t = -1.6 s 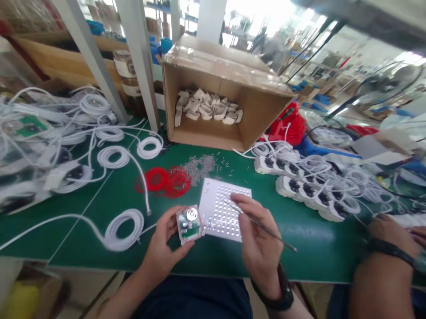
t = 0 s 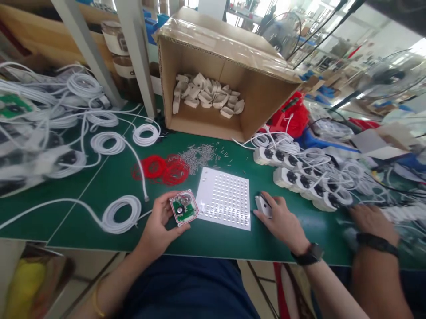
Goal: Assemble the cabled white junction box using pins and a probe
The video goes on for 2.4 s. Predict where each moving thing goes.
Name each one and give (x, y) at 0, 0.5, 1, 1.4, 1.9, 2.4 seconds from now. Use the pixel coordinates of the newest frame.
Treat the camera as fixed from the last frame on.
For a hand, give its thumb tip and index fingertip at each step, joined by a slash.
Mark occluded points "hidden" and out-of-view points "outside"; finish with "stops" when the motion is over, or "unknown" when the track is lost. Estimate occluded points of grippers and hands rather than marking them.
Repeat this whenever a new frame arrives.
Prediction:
cabled white junction box with green circuit board: (184, 207) (200, 219) (198, 218) (187, 208) (187, 210) (192, 213)
white junction box cover: (263, 206) (223, 206) (207, 212) (193, 202) (192, 206) (193, 207)
left hand: (189, 223)/(176, 196) (201, 227)/(200, 201) (201, 222)/(202, 198) (193, 220)/(181, 188) (184, 195)/(189, 195) (177, 216)/(175, 197)
right hand: (260, 210)/(264, 193) (229, 196)/(217, 193) (205, 216)/(202, 195) (197, 214)/(193, 205) (193, 217)/(194, 207) (196, 222)/(196, 203)

